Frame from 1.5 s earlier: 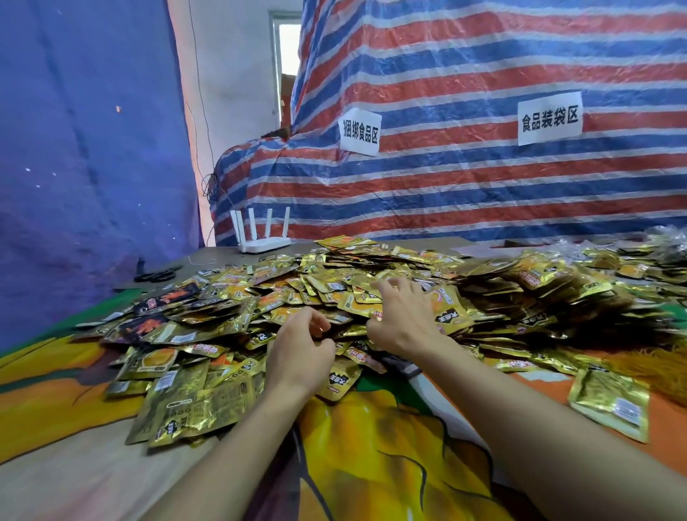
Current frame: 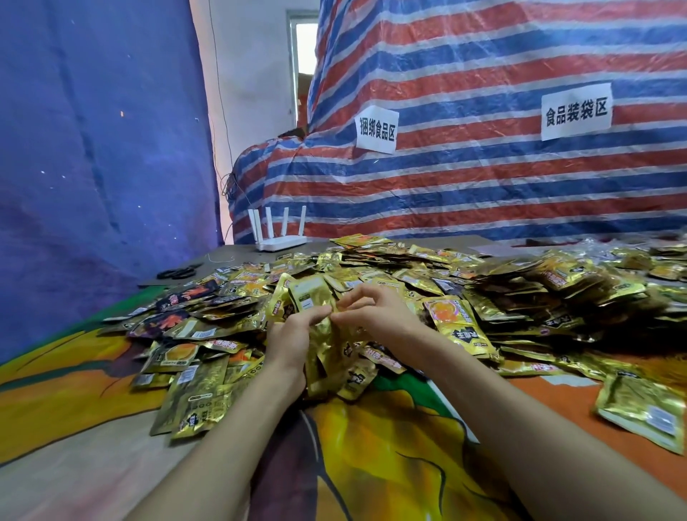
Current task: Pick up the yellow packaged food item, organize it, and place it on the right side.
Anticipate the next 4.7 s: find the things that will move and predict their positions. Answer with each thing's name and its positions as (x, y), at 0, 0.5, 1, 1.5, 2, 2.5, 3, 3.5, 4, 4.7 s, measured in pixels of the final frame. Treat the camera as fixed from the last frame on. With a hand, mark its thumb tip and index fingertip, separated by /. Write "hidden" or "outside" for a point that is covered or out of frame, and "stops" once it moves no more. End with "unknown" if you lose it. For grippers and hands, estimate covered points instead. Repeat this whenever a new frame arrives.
bundle of yellow snack packets: (318, 328) (298, 347) (255, 337) (309, 317) (335, 324) (351, 334) (323, 311) (351, 329) (353, 324) (351, 349)
left hand: (337, 308)/(337, 315) (325, 365)/(318, 349) (271, 325)/(282, 314) (338, 286)/(316, 280) (363, 309)/(320, 278) (386, 330)/(350, 267) (354, 298)/(299, 259) (382, 335)/(345, 272) (389, 338)/(335, 281) (374, 349)/(376, 328)
right hand: (333, 317)/(337, 310) (374, 380)/(341, 354) (363, 315)/(355, 321) (385, 272)/(379, 282) (350, 359)/(342, 327) (369, 403)/(355, 386) (337, 376)/(336, 358) (354, 407)/(341, 381) (341, 416)/(327, 376) (550, 344)/(551, 348)

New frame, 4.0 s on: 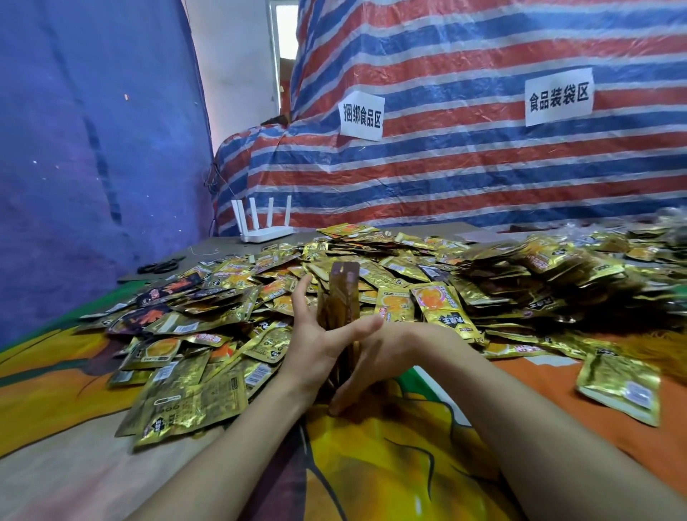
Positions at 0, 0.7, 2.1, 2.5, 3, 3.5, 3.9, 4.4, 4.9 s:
bundle of yellow snack packets: (341, 314) (340, 340) (332, 338) (330, 337) (329, 340) (337, 344) (331, 341) (334, 342) (330, 336)
left hand: (379, 327)/(321, 270) (364, 339)/(365, 317) (363, 324)/(364, 307) (357, 320)/(365, 312) (353, 319)/(358, 310) (360, 329)/(372, 326) (352, 326)/(363, 314) (354, 324)/(366, 314) (341, 317)/(360, 309)
right hand: (331, 409)/(316, 368) (542, 327)/(542, 331) (517, 289)/(533, 260) (366, 306)/(379, 286) (371, 316)/(369, 300) (373, 315)/(365, 301) (373, 319)/(362, 310) (372, 327)/(363, 328) (378, 298)/(360, 275)

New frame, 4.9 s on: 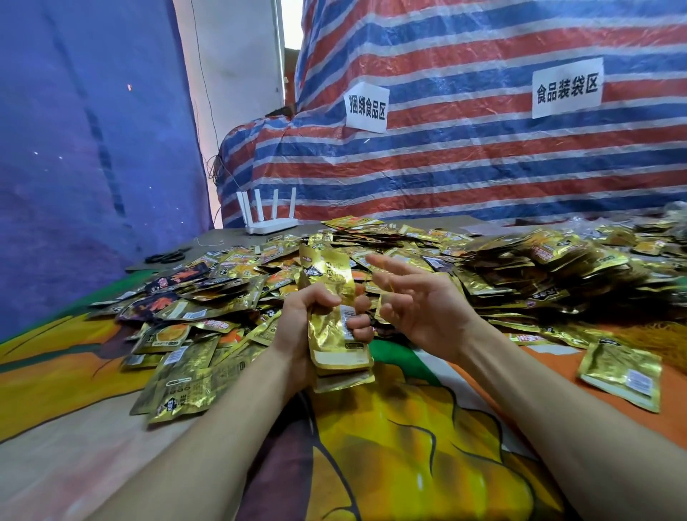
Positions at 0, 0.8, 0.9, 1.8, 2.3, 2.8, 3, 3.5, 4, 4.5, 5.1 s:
bundle of yellow snack packets: (335, 320) (313, 286) (315, 284) (332, 291) (451, 255) (449, 267) (462, 276) stops
bundle of yellow snack packets: hidden hidden hidden hidden hidden hidden hidden hidden (352, 270) (355, 257) (317, 300)
left hand: (345, 302)/(363, 296) (325, 265)/(336, 273) (323, 266)/(345, 272) (343, 273)/(368, 275) (336, 274)/(352, 286) (364, 307)/(361, 299) (314, 339)/(285, 308) (312, 336)/(277, 335) (279, 317)/(279, 319) (287, 250)/(272, 237) (327, 322)/(315, 313)
right hand: (381, 285)/(364, 263) (331, 309)/(338, 272) (332, 313)/(336, 276) (327, 352)/(335, 284) (424, 285)/(469, 262) (416, 280)/(442, 262) (364, 307)/(372, 275) (335, 309)/(340, 292) (365, 265)/(354, 268) (383, 238)/(369, 231) (373, 270)/(365, 272)

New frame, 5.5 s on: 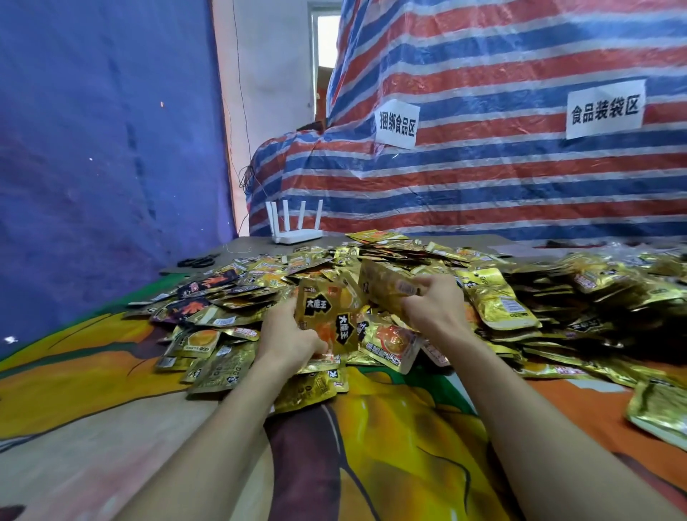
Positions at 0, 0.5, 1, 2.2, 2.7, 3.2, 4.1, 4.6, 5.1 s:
bundle of yellow snack packets: (335, 314) (347, 315) (346, 296) (360, 313) (370, 328) (375, 309) (379, 337) (385, 328) (370, 332)
left hand: (327, 351)/(320, 322) (329, 335)/(321, 329) (351, 317)/(329, 322) (380, 332)/(349, 272) (394, 360)/(375, 306) (398, 334)/(384, 285) (402, 346)/(386, 304) (413, 345)/(395, 316) (398, 345)/(386, 331)
right hand: (407, 303)/(400, 284) (381, 342)/(386, 321) (368, 297)/(365, 289) (348, 247)/(331, 270) (370, 266)/(355, 263) (391, 231)/(355, 243) (358, 282)/(357, 303) (544, 322)/(554, 333) outside

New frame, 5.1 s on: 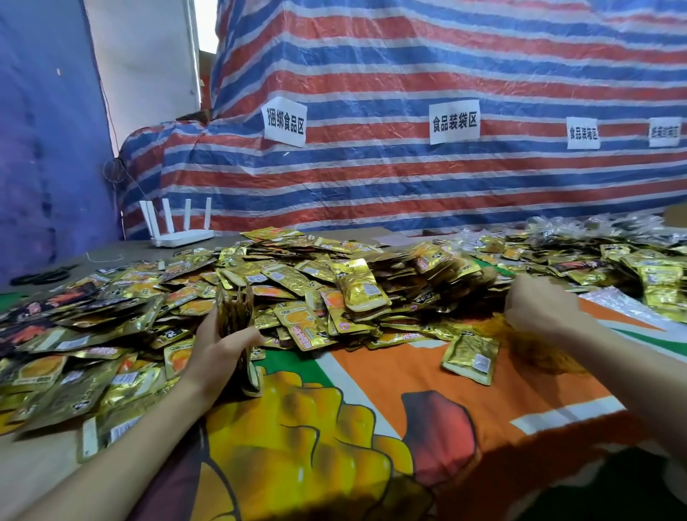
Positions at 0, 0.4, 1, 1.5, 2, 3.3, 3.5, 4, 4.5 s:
bundle of yellow snack packets: (238, 331) (236, 336) (229, 336) (234, 336) (220, 328) (232, 345) (239, 345) stops
left hand: (264, 339)/(256, 327) (260, 338)/(250, 331) (250, 327)/(273, 308) (256, 326)/(268, 325) (224, 308)/(238, 302) (246, 318)/(254, 324) (257, 325)/(270, 321) stops
right hand: (519, 306)/(516, 305) (526, 307)/(525, 301) (316, 315)/(322, 319) (263, 318)/(266, 322) (280, 298)/(262, 273) (298, 296)/(304, 321) (396, 299)/(404, 306) (527, 314)/(518, 316) (311, 300)/(315, 306)

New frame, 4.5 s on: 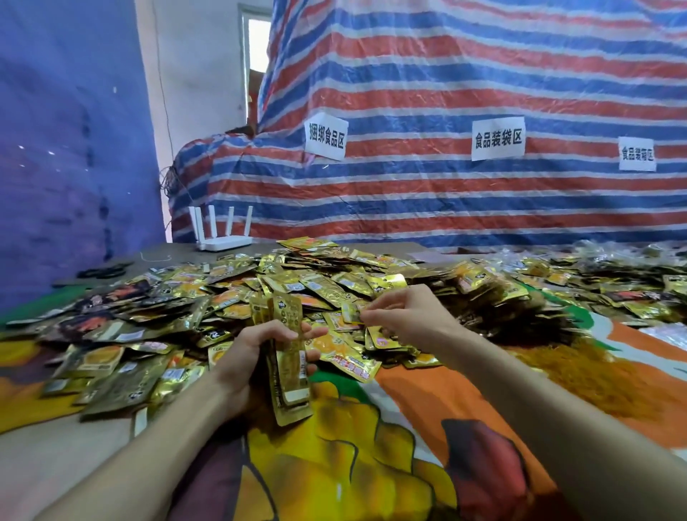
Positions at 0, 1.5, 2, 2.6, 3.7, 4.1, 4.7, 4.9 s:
bundle of yellow snack packets: (284, 354) (243, 319) (273, 325) (364, 284) (405, 281) stops
bundle of yellow snack packets: hidden hidden hidden hidden hidden hidden (274, 291) (279, 315)
left hand: (299, 338)/(316, 330) (244, 295)/(257, 302) (282, 301)/(311, 316) (302, 306)/(306, 309) (210, 327)/(224, 296) (199, 331)/(202, 302) (261, 292)/(236, 284) (273, 292)/(267, 294)
right hand: (356, 314)/(359, 320) (264, 356)/(277, 306) (265, 357)/(273, 310) (354, 293)/(375, 273) (313, 326)/(322, 297) (310, 310)/(313, 295) (279, 286)/(276, 285) (280, 304)/(284, 289)

